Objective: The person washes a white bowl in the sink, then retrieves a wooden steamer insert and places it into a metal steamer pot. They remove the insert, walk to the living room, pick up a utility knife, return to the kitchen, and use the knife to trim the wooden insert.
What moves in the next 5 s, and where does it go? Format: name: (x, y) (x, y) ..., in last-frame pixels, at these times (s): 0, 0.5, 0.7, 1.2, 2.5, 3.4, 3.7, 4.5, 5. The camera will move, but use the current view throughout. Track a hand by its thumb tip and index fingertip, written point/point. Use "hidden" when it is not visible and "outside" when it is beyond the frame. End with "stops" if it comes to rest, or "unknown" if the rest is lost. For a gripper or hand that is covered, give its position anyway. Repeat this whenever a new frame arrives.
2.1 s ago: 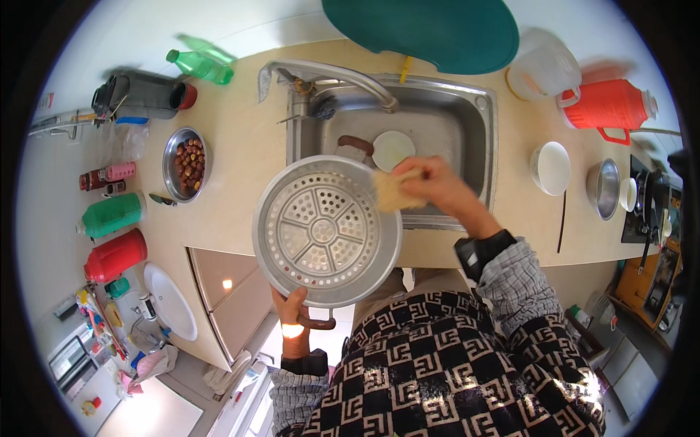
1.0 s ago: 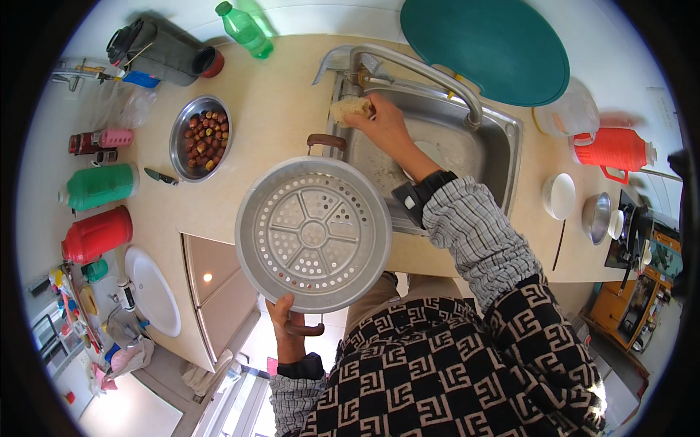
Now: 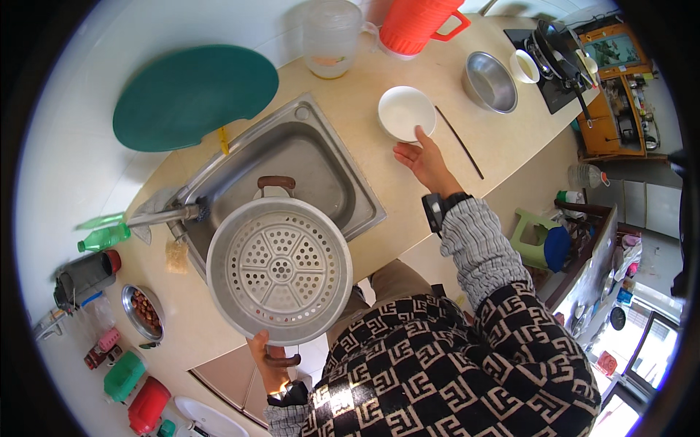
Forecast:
perforated metal steamer tray: (280, 270) (353, 211) (394, 190) (419, 160) (380, 185) stops
beige loofah sponge: (176, 256) (176, 256) (176, 256) (176, 256) (166, 273) (177, 268) stops
white bowl: (407, 114) (454, 104) (462, 111) (307, 177) (195, 236) (198, 241) (209, 234) (221, 231) (228, 232)
left hand: (261, 335)/(253, 316) (320, 259)/(307, 228) (364, 220)/(343, 189) (378, 199)/(378, 183) (171, 259)/(169, 253) (223, 250)/(216, 236) (230, 247)/(218, 234) (242, 247)/(235, 230) (244, 247)/(234, 230)
right hand: (415, 130)/(408, 136) (463, 130)/(455, 114) (477, 135)/(466, 118) (352, 188)/(342, 169) (229, 237)/(231, 214) (230, 239)/(233, 236) (238, 232)/(246, 233) (248, 227)/(252, 220) (260, 222)/(269, 214)

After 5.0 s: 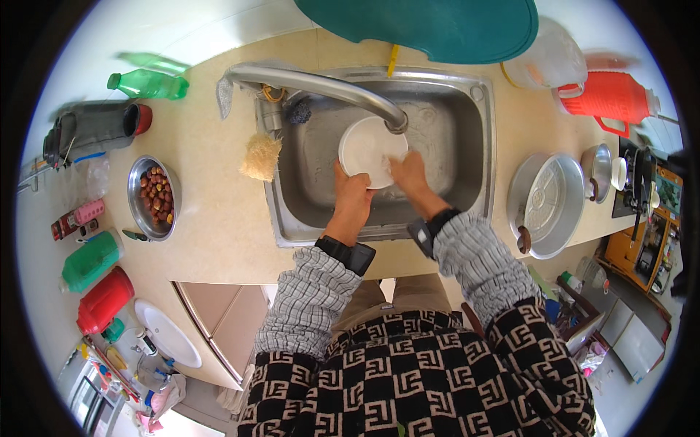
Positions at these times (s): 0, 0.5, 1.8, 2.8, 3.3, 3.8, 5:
beige loofah sponge: (260, 157) (260, 157) (260, 127) (251, 125) stops
white bowl: (373, 152) (382, 153) (418, 149) (402, 158) (339, 199) (192, 306) (182, 360)
left hand: (369, 178)/(357, 151) (354, 149)/(362, 149) (223, 140)/(244, 128) (382, 168)/(378, 154) (332, 226)/(323, 193) (206, 323)/(199, 303) (192, 365)/(186, 360)
right hand: (387, 159)/(396, 156) (373, 186)/(371, 175) (432, 186)/(424, 180) (424, 206)/(400, 193) (450, 160)/(442, 145) (421, 169)/(416, 166) (172, 199)/(158, 193)

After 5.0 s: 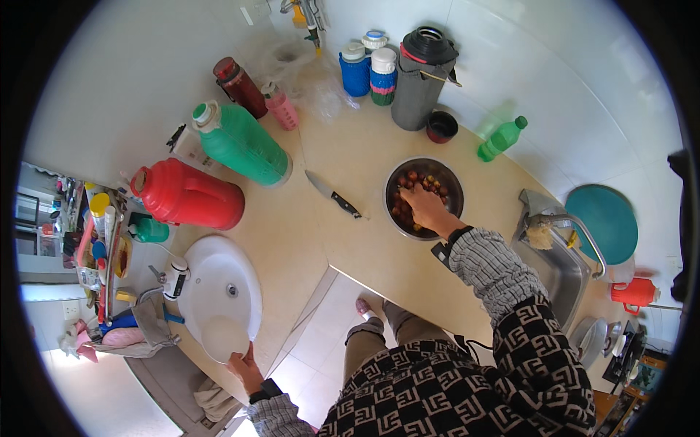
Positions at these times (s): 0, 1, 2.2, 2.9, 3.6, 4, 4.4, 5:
perforated metal steamer tray: (588, 341) (588, 341) (588, 341) (588, 341) (588, 341) (588, 341) (595, 336) (622, 360)
white bowl: (224, 339) (326, 232) (603, 339) (591, 380) (591, 368) stops
red jujube: hidden (518, 332) outside hidden hidden hidden hidden hidden
left hand: (239, 353)/(225, 341) (302, 257)/(302, 250) (590, 336)/(595, 319) (580, 378)/(578, 374) (579, 369)/(578, 360) (571, 363)/(555, 359) (561, 347)/(558, 341) (594, 373)/(599, 364)
right hand: (415, 209)/(402, 191) (525, 332)/(524, 316) outside unknown

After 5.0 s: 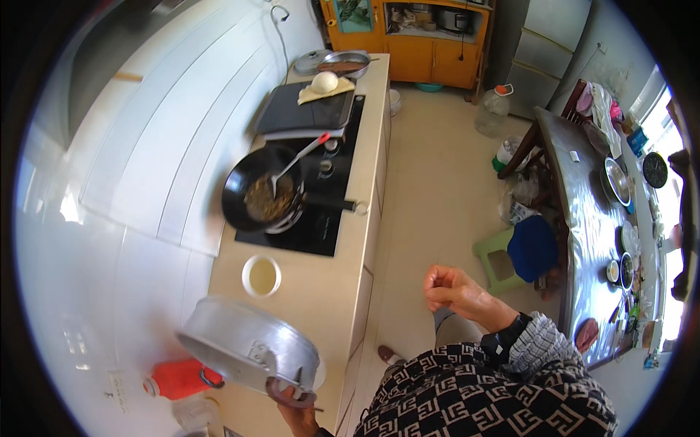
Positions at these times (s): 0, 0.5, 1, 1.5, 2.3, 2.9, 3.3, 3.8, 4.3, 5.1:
perforated metal steamer tray: (249, 347) (370, 146) (331, 87) (297, 90) (300, 80) (315, 55) (342, 55) (342, 63) (343, 57) (343, 57)
slatted wooden steamer insert: (343, 67) (343, 67) (343, 67) (343, 67) (337, 64) (369, 16) (394, 26) stops
round white steamed bun: (325, 82) (325, 82) (325, 82) (325, 82) (325, 82) (325, 82) (325, 82) (325, 82) (325, 82) (311, 83)
left hand: (304, 391)/(289, 379) (373, 210)/(374, 201) (346, 125)/(342, 123) (325, 122)/(320, 124) (338, 106)/(329, 116) (335, 79)/(331, 84) (349, 72)/(347, 78) (350, 80)/(343, 85) (346, 69)/(337, 79) (321, 78)/(300, 85)
right hand: (429, 289)/(431, 291) (514, 174)/(508, 178) (465, 104)/(462, 107) (391, 72)/(389, 70) (350, 58)/(341, 56) (377, 9)/(373, 7) (399, 21)/(398, 19) stops

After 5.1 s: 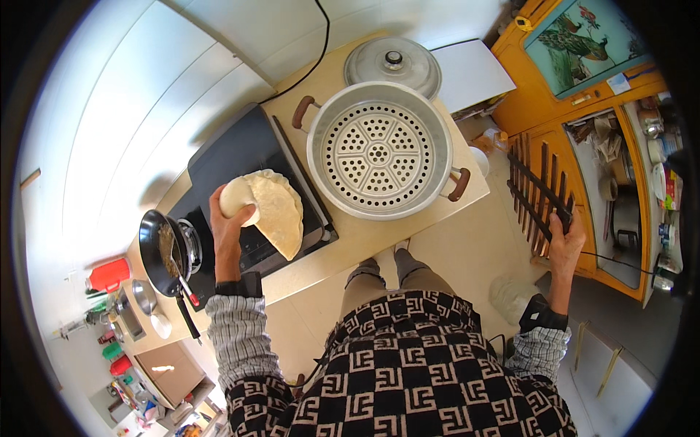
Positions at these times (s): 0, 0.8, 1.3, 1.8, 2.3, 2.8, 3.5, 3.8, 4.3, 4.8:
slatted wooden steamer insert: (539, 194) (553, 200) (546, 184) (551, 200) (573, 184) (425, 165) (220, 367) (220, 418) (201, 414) (175, 407)
round white steamed bun: (238, 201) (385, 152) (385, 152) hidden hidden hidden hidden hidden hidden hidden
half-round flatbread: (275, 212) (275, 212) (277, 208) (377, 140) (395, 149) (395, 149) (395, 149) (395, 149) hidden hidden
left hand: (257, 208)/(232, 181) (333, 168)/(315, 141) (275, 208)/(253, 205) (358, 139)/(356, 129) (385, 155)/(372, 134) (284, 181)/(374, 140) (229, 399)/(215, 372) outside/(224, 421) (218, 432)/(214, 419) (192, 421)/(190, 415)
right hand: (555, 216)/(559, 207) (566, 219)/(568, 215) (563, 202)/(566, 192) (563, 220)/(567, 217) (581, 220)/(588, 204) (469, 217)/(446, 212) (247, 351)/(221, 347) (217, 400)/(210, 386) (184, 396)/(180, 388) (159, 390)/(160, 387)

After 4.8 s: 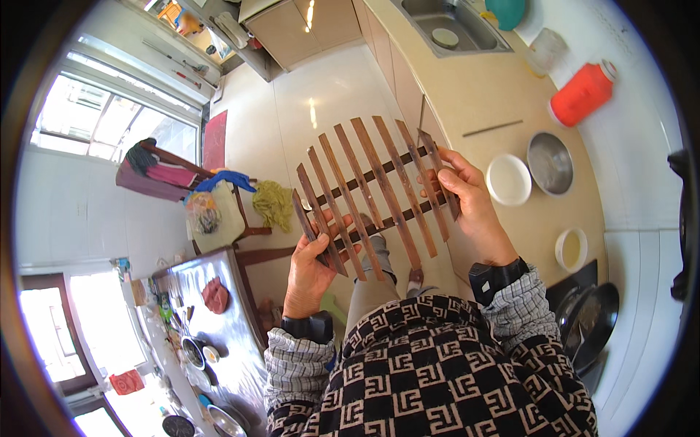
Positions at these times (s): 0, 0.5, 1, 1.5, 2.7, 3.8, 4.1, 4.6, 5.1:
slatted wooden steamer insert: (374, 197) (398, 59) (432, 15) (447, 7) (442, 5) (443, 13) stops
left hand: (323, 237)/(330, 213) (357, 63)/(366, 60) (400, 10)/(409, 12) outside/(429, 0) outside outside/(434, 7) stops
right hand: (441, 173)/(429, 153) (451, 63)/(449, 60) (472, 30)/(468, 29) (478, 26)/(478, 25) (462, 25)/(466, 26) (467, 32)/(469, 33) stops

